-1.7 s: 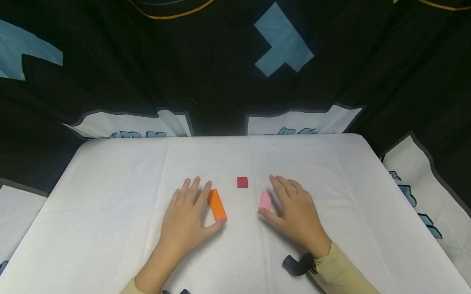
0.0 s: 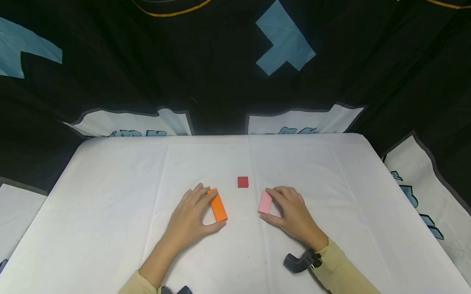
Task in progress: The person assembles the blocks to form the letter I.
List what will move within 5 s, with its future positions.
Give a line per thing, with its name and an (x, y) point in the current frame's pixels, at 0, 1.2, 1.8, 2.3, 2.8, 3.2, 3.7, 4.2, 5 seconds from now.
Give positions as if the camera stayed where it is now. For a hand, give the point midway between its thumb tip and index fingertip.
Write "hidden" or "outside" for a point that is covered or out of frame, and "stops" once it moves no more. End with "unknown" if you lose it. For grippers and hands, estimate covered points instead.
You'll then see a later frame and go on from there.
long orange block: (218, 206) (237, 232) (246, 251) stops
left hand: (215, 205) (235, 233) (245, 252) (246, 255) (245, 255) stops

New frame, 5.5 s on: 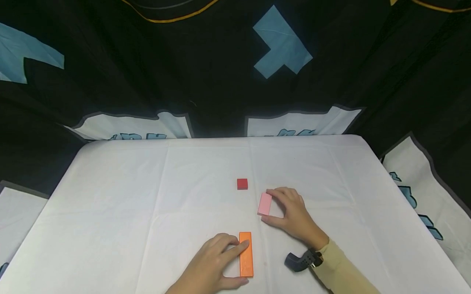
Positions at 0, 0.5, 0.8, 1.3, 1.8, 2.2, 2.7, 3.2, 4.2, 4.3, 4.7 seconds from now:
pink rectangular block: (265, 204) (265, 204) (262, 204) (251, 209) (248, 212) (246, 215) (245, 217) stops
right hand: (258, 204) (258, 204) (256, 204) (245, 210) (241, 212) (239, 215) stops

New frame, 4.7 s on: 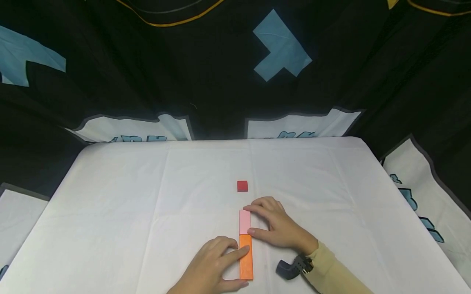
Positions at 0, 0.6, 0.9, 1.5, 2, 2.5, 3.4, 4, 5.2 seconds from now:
left hand: (244, 264) (244, 264) (244, 263) (243, 263) (243, 262) (242, 244) stops
right hand: (240, 219) (240, 218) (240, 219) (241, 217) (243, 213) (251, 205) (245, 183) (238, 188) (239, 192)

